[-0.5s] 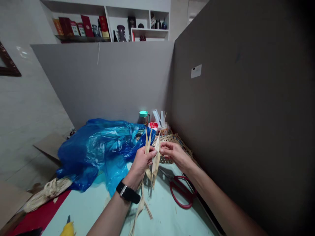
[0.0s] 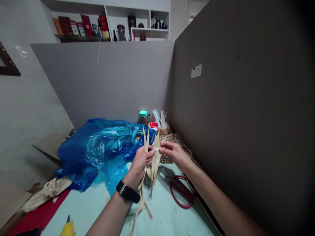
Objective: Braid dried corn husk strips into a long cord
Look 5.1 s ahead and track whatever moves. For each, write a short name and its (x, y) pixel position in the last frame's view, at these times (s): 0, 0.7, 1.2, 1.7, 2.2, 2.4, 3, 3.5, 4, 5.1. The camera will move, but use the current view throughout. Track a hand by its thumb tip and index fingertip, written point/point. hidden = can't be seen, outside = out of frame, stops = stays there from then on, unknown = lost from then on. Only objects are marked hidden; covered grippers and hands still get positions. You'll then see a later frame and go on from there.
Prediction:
bunch of dried corn husks: (149, 161) (150, 159) (150, 157) (152, 157) (152, 156) (152, 156) (145, 159) (177, 163) hidden hidden
dried corn husk strip: (157, 156) (157, 162) (156, 162) (158, 164) (159, 164) (158, 164) (197, 162) (219, 138) (198, 141) (183, 148)
left hand: (158, 150)/(153, 151) (159, 154)/(155, 155) (159, 153)/(157, 155) (158, 154)/(158, 153) (158, 153)/(158, 154) (158, 153)/(158, 153) (154, 151)/(149, 152) (185, 150)/(185, 151) (195, 142)/(194, 141) (173, 181)/(176, 197)
right hand: (159, 150)/(158, 149) (158, 152)/(159, 152) (156, 154)/(158, 153) (158, 155)/(158, 154) (157, 154)/(158, 155) (157, 154)/(158, 155) (195, 144)/(191, 147) (211, 120)/(213, 128) (192, 127)/(190, 131) (182, 134)/(182, 143)

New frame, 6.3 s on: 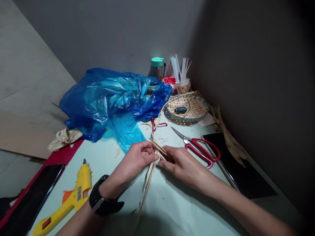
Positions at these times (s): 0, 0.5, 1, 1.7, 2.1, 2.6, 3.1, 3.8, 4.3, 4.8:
dried corn husk strip: (155, 159) (156, 154) (155, 153) (159, 153) (159, 153) (159, 152) (163, 146) (166, 153) (151, 182) (164, 151)
left hand: (160, 156)/(160, 152) (159, 151)/(158, 151) (158, 150)/(160, 147) (158, 149)/(159, 148) (160, 149)/(159, 149) (160, 150)/(159, 146) (158, 146)/(159, 146) (157, 144)/(157, 149) (154, 143)/(155, 146) (155, 144)/(157, 146)
right hand: (159, 161)/(163, 164) (163, 153)/(166, 169) (166, 155)/(165, 158) (164, 152)/(166, 163) (163, 153)/(168, 165) (161, 156)/(167, 161) (162, 146)/(164, 158) (161, 150)/(161, 162) (160, 178)/(176, 202) (166, 155)/(173, 179)

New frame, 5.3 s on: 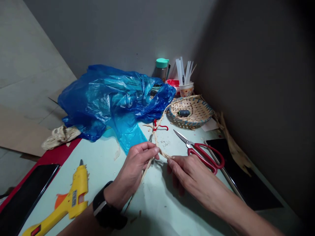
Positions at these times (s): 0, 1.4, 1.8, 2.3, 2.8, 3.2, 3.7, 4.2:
left hand: (160, 148)/(159, 152) (167, 155)/(166, 152) (167, 154)/(166, 153) (166, 153)/(167, 152) (165, 154)/(168, 154) (166, 155)/(165, 153) (167, 155)/(163, 152) (167, 154)/(164, 151)
right hand: (169, 160)/(176, 183) (169, 164)/(170, 169) (168, 162)/(168, 169) (166, 160)/(168, 171) (167, 164)/(165, 168) (169, 163)/(169, 164) (169, 157)/(169, 164) (170, 162)/(171, 167)

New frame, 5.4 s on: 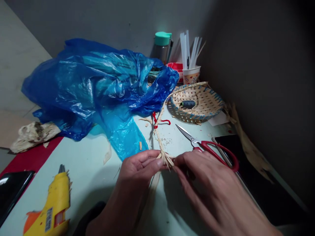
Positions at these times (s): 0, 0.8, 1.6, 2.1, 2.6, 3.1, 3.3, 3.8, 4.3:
braided corn husk cord: (157, 132) (160, 136) (156, 138) (154, 137) (152, 136) (154, 137) (156, 136) (158, 138) (158, 138)
left hand: (170, 157)/(169, 153) (166, 157)/(166, 155) (166, 163)/(170, 168) (163, 167)/(164, 158) (153, 167)/(155, 154) (147, 168)/(149, 175) (160, 185)/(164, 188) (161, 161)/(161, 164) (164, 165)/(156, 186)
right hand: (182, 171)/(181, 181) (178, 170)/(180, 181) (159, 177)/(161, 179) (161, 163)/(155, 169) (154, 163)/(161, 176) (157, 163)/(159, 176) (160, 164)/(157, 177) (163, 168)/(158, 180) (171, 169)/(173, 179)

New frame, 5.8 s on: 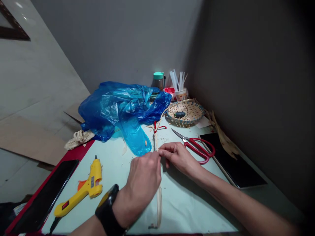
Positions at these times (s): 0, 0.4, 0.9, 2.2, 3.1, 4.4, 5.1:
dried corn husk strip: hidden hidden hidden hidden (207, 114) (173, 153) (165, 158)
left hand: (157, 158)/(160, 162) (160, 162)/(162, 165) (162, 153)/(162, 156) (163, 149)/(161, 156) (163, 148)/(161, 154) (160, 147)/(159, 152) (161, 151)/(163, 158)
right hand: (158, 151)/(159, 160) (160, 153)/(159, 158) (160, 153)/(159, 155) (182, 140)/(179, 144) (207, 117)/(203, 118) (172, 155)/(175, 151) (179, 168)/(173, 167)

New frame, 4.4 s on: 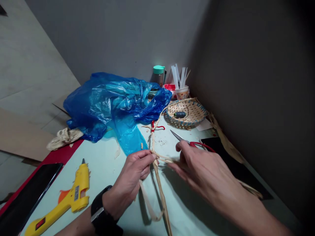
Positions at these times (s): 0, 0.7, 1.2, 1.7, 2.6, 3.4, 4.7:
dried corn husk strip: (173, 161) (164, 165) hidden hidden hidden hidden hidden
left hand: (158, 154)/(157, 160) (160, 158)/(161, 167) (161, 163)/(162, 169) (159, 161)/(161, 165) (155, 161)/(153, 157) (156, 172)/(160, 178) (161, 161)/(155, 173)
right hand: (172, 163)/(175, 158) (179, 178)/(171, 177) (162, 179)/(158, 176) (158, 175)/(160, 174) (155, 162)/(155, 179) (158, 163)/(163, 177) (164, 165)/(165, 172)

